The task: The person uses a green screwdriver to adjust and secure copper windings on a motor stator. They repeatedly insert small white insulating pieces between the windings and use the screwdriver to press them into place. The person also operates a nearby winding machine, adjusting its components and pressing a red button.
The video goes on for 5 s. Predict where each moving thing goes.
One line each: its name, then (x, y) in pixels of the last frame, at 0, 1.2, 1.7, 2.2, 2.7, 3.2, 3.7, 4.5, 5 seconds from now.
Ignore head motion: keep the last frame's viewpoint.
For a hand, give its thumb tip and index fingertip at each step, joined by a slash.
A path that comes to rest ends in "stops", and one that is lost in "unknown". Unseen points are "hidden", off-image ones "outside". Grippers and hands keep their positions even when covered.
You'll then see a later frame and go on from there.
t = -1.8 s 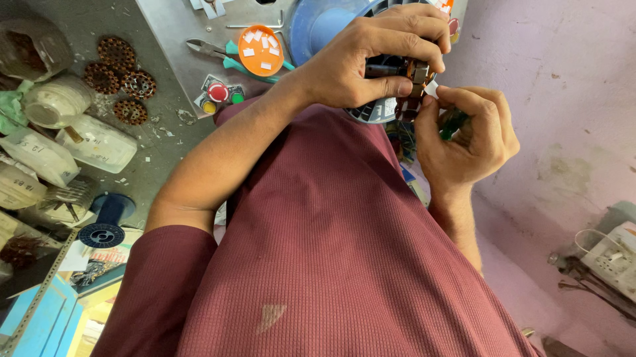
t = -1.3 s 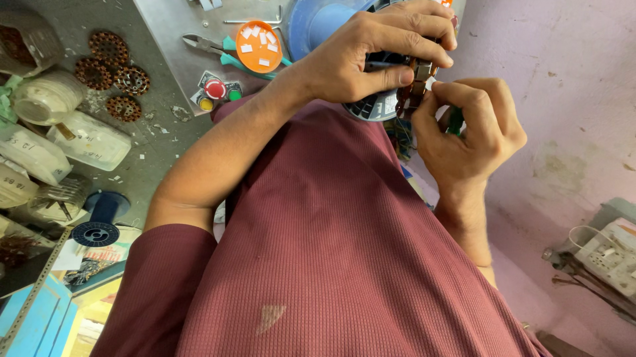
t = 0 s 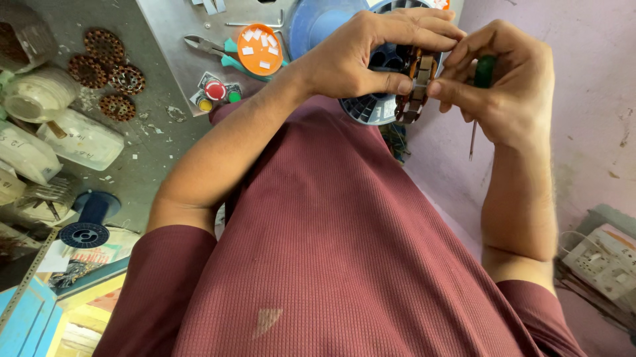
green-handled screwdriver: (482, 81) (469, 126) (508, 92) (461, 107) (504, 87) (455, 130) (442, 147) (447, 132) (437, 125)
copper-wound stator on shaft: (418, 83) (415, 83) (411, 87) (402, 82) (390, 84) (390, 84) (390, 84) (394, 94) (397, 83)
small white insulating piece: hidden hidden hidden hidden hidden hidden (402, 129) (415, 103) (411, 91)
left hand: (407, 93)/(450, 47) (411, 90)/(431, 60) (411, 87)/(434, 64) (385, 85)/(403, 47) (224, 55)/(220, 52) (290, 70)/(287, 59) (391, 132)/(393, 125) (373, 107)/(414, 55) (390, 101)/(416, 71)
right hand: (435, 79)/(457, 61) (453, 109)/(498, 142) (477, 77)/(561, 88) (445, 94)/(507, 95) (484, 85)/(577, 75) (433, 119)/(437, 96) (409, 125)/(420, 122) (416, 110)/(430, 104) (413, 94)/(427, 96)

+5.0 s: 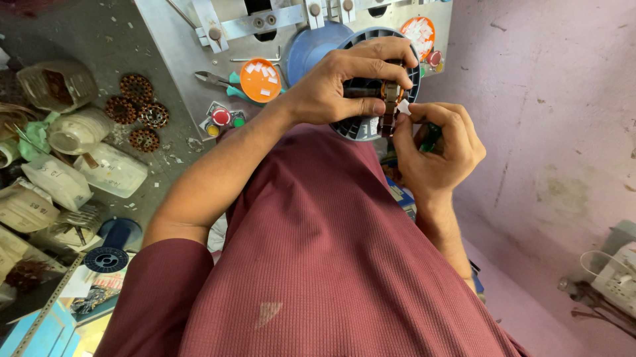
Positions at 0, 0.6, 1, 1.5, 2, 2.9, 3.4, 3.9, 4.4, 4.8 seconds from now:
green-handled screwdriver: (430, 137) (424, 123) (438, 104) (439, 92) (473, 96) (423, 160) (445, 120) (460, 94) (427, 112) (469, 109)
copper-wound stator on shaft: (392, 101) (388, 102) (388, 105) (390, 105) (379, 112) (386, 111) (388, 108) (385, 109) (385, 105) (388, 91)
left hand: (386, 117)/(406, 89) (388, 106)/(406, 87) (382, 116)/(406, 84) (380, 118)/(404, 84) (381, 158)/(404, 79) (378, 116)/(400, 88) (377, 116)/(403, 86) (380, 110)/(400, 90) (381, 105)/(402, 74) (248, 73)/(244, 66)
right hand: (406, 110)/(418, 110) (401, 109)/(403, 108) (404, 112)/(412, 97) (397, 109)/(411, 93) (493, 90)/(513, 69) (408, 138)/(453, 177) (421, 116)/(470, 109) (430, 91)/(508, 66) (416, 103)/(450, 84) (487, 89)/(530, 63)

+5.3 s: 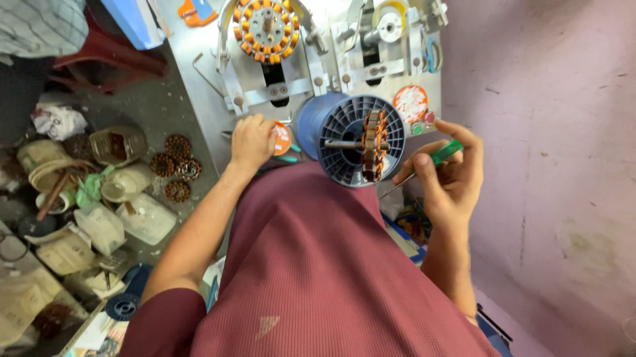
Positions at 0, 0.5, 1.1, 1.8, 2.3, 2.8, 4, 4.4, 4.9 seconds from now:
green-handled screwdriver: (433, 160) (432, 171) (403, 188) (405, 178) (428, 172) (429, 170) (407, 173) (402, 160) (419, 146)
small white insulating piece: hidden hidden (372, 167) (378, 164) (399, 156) (401, 154) (386, 147) stops
left hand: (275, 132)/(275, 125) (276, 125)/(275, 123) (367, 166)/(367, 158) (368, 169)/(366, 158) (299, 70)/(264, 31) (297, 59)/(264, 23) (374, 151)/(386, 130) (374, 150)/(388, 129) (369, 155)/(387, 127)
right hand: (419, 152)/(442, 122) (427, 155)/(427, 136) (376, 165)/(383, 163) (387, 164)/(396, 155) (400, 160)/(409, 156) (403, 157)/(412, 152) (389, 150)/(394, 152) (388, 151)/(388, 150) (390, 150)/(394, 139)

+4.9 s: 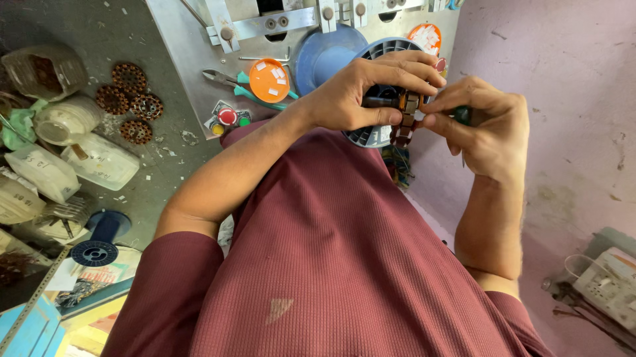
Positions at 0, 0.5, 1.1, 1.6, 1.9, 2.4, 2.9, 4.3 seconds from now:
green-handled screwdriver: (461, 117) (455, 99) (463, 100) (494, 126) (484, 151) (449, 179) (464, 145) (352, 179)
copper-wound stator on shaft: (408, 111) (407, 110) (407, 115) (401, 120) (405, 110) (405, 117) (405, 121) (400, 95)
left hand: (399, 123)/(431, 93) (399, 130)/(432, 81) (399, 134)/(432, 78) (407, 161)/(439, 96) (412, 150)/(447, 83) (407, 125)/(429, 101) (405, 130)/(428, 104) (257, 70)/(254, 62)
right hand: (423, 119)/(432, 106) (419, 116)/(429, 101) (415, 121)/(434, 105) (523, 126)/(538, 112) (461, 143)/(531, 151) (430, 152)/(482, 197) (437, 135)/(499, 150) (325, 248)/(297, 247)

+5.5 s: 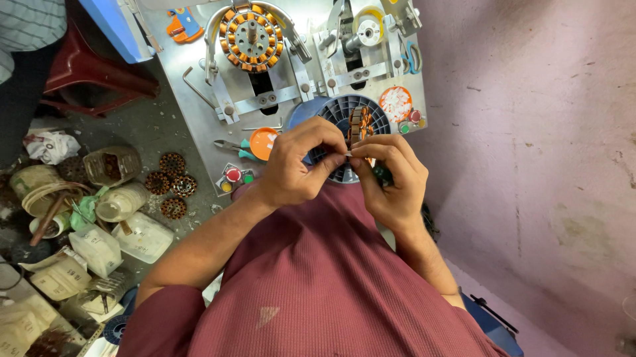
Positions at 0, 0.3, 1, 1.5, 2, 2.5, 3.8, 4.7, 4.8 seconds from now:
green-handled screwdriver: (383, 175) (382, 172) (437, 144) (404, 156) (388, 157) (387, 141) (429, 134) (396, 142) (403, 138)
small white insulating piece: (349, 154) (355, 150) (369, 142) (378, 137) (370, 135) (367, 138) hidden hidden hidden
left hand: (341, 155)/(338, 149) (352, 163)/(354, 156) (321, 141)/(322, 120) (355, 137)/(371, 110) (361, 140)/(369, 118) (361, 139)/(371, 119) (368, 171)/(368, 115) (358, 148)/(369, 129) (358, 144)/(371, 123)
right hand: (355, 157)/(359, 151) (364, 164)/(367, 159) (411, 126)/(415, 122) (383, 142)/(388, 137) (372, 139)/(378, 138) (374, 139)/(372, 132) (436, 123)/(469, 110) (383, 140)/(415, 144) (386, 132)/(425, 135)

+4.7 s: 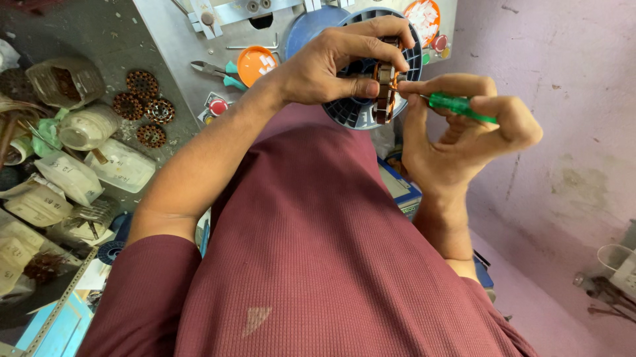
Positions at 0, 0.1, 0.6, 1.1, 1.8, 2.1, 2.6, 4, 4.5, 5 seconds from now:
green-handled screwdriver: (442, 101) (455, 98) (459, 57) (540, 114) (474, 115) (461, 126) (382, 149) (424, 130) (434, 132) (422, 128)
small white insulating piece: hidden hidden hidden hidden hidden hidden hidden (389, 111) (399, 103) (393, 95)
left hand: (380, 100)/(398, 72) (380, 94)/(402, 65) (380, 93)/(402, 69) (263, 65)/(254, 59) (249, 88)/(260, 71) (252, 96)/(256, 69) (313, 107)/(312, 103) (375, 126)/(380, 92) (365, 100)/(403, 54) (373, 107)/(396, 77)
right hand: (419, 94)/(476, 111) (427, 84)/(497, 100) (426, 66)/(502, 32) (522, 87)/(635, 96) (452, 98)/(523, 84) (458, 110)/(473, 86) (351, 133)/(355, 122) (398, 116)/(405, 111) (403, 107)/(416, 107) (396, 99)/(406, 100)

